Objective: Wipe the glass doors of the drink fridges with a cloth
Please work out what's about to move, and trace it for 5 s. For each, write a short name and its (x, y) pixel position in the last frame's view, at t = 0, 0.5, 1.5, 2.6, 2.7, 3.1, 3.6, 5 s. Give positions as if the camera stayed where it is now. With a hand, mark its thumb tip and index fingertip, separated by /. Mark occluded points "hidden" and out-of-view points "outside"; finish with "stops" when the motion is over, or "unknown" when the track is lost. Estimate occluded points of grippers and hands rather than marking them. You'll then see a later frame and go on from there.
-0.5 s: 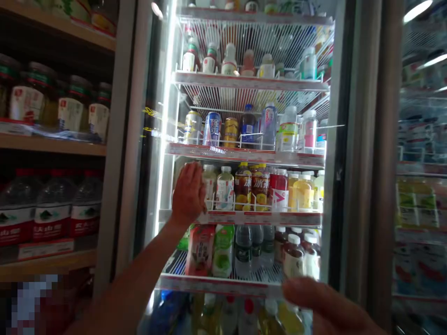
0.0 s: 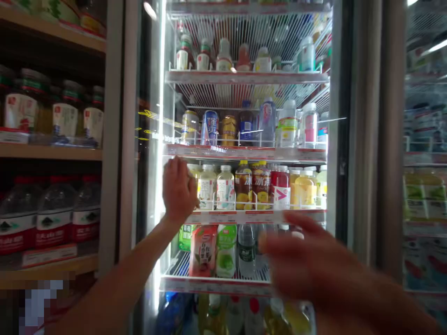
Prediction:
small beige cloth: (183, 173) (194, 156) hidden (239, 156) (243, 165) (235, 153) (228, 152) (174, 156)
left hand: (197, 181)/(192, 162) (203, 155)/(198, 135) unknown
right hand: (303, 259)/(295, 238) (284, 163)/(288, 142) stops

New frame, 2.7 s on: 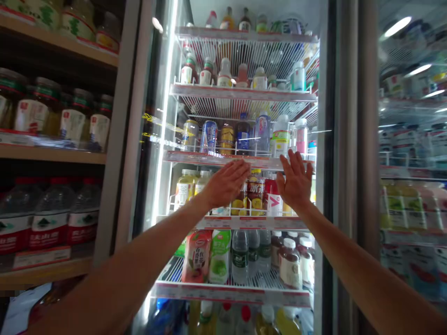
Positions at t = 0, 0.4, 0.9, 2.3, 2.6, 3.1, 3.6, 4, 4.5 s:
small beige cloth: (239, 173) (232, 162) (225, 161) (175, 163) (207, 179) (190, 170) (204, 175) (234, 191) (227, 188)
left hand: (236, 180)/(245, 167) (234, 173)/(239, 157) (227, 168)/(227, 151) (192, 172)/(189, 153) (211, 190)/(218, 172) (209, 187)/(215, 171) (208, 187)/(209, 169) (231, 205)/(238, 186) (221, 198)/(227, 179)
right hand: (278, 173)/(280, 155) (277, 173)/(280, 154) (278, 173)/(280, 154) (278, 173)/(279, 156) (278, 173)/(280, 156) (280, 176)/(281, 158) (276, 186)/(278, 168) stops

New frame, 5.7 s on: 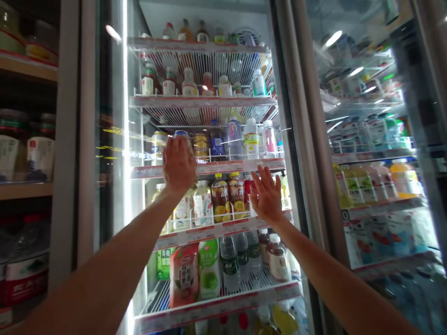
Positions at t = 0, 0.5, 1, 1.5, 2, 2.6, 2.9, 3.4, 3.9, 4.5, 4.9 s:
small beige cloth: (182, 145) (204, 160) (212, 186) (197, 199) (182, 215) (208, 245) (148, 255) (146, 256) (125, 249) (205, 231) (174, 221)
left hand: (195, 157)/(187, 141) (207, 171)/(206, 153) (211, 197)/(213, 178) (196, 209)/(192, 189) (186, 227)/(180, 209) (206, 256)/(211, 238) (163, 263)/(156, 247) (160, 264)/(148, 248) (145, 251)/(127, 236) (202, 241)/(202, 223) (180, 231)/(171, 213)
right hand: (253, 189)/(251, 172) (253, 189)/(251, 173) (253, 189)/(251, 171) (253, 189)/(251, 171) (253, 188)/(252, 170) (233, 232)/(227, 214) stops

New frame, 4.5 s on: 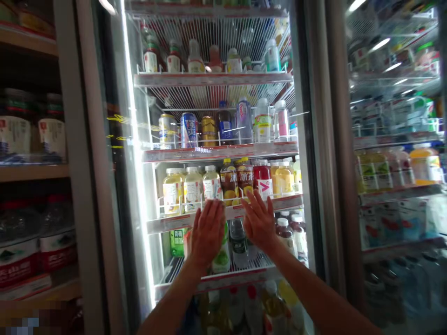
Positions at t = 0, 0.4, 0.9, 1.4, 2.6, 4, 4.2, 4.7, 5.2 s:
small beige cloth: (217, 212) (186, 202) (197, 199) (214, 199) (204, 188) (309, 184) (246, 190) (245, 199) (253, 198)
left hand: (214, 221)/(214, 204) (193, 212)/(184, 194) (204, 211)/(196, 192) (213, 209)/(209, 190) (211, 198)/(198, 179) (208, 211)/(199, 193) unknown
right hand: (246, 215)/(240, 199) (246, 215)/(240, 199) (247, 215)/(242, 197) (247, 216)/(244, 197) (248, 217)/(242, 198) (287, 199)/(289, 183) (251, 208)/(246, 194) (252, 219)/(246, 204) (260, 218)/(254, 203)

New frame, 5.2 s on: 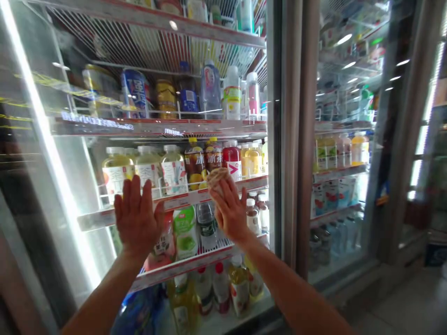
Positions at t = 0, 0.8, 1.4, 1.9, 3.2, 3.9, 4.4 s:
small beige cloth: (219, 181) (246, 190) (232, 214) (228, 224) (241, 230) (270, 214) (267, 209)
left hand: (163, 202)/(150, 182) (183, 225)/(175, 209) (183, 225)/(175, 209) (183, 225)/(175, 209) (195, 259)/(193, 245) (193, 263)/(192, 248) (197, 263)/(191, 248)
right hand: (225, 202)/(218, 186) (239, 213)/(235, 198) (237, 232)/(230, 219) (233, 243)/(224, 232) (243, 247)/(237, 233) (254, 233)/(255, 218) (255, 229)/(256, 213)

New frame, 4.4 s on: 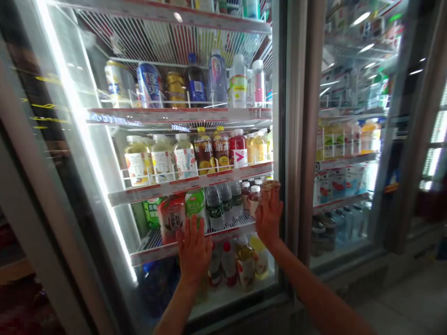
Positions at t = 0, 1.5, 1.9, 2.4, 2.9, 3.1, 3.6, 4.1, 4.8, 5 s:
small beige cloth: (270, 191) (248, 188) (229, 188) (259, 174) (265, 159) (254, 163) (278, 149) (274, 135) (269, 116) (253, 111)
left hand: (207, 236)/(202, 221) (208, 230)/(200, 213) (207, 231)/(200, 214) (206, 234)/(200, 217) (196, 197)/(183, 177) (196, 198)/(184, 178) (194, 196)/(182, 176) (193, 175)/(180, 153) (179, 176)/(166, 153) (182, 147)/(166, 121)
right hand: (259, 209)/(260, 194) (244, 205)/(240, 190) (232, 207)/(224, 194) (250, 194)/(247, 179) (259, 180)/(259, 163) (253, 181)/(249, 166) (264, 168)/(264, 151) (263, 154)/(264, 138) (257, 136)/(257, 116) (252, 130)/(253, 110)

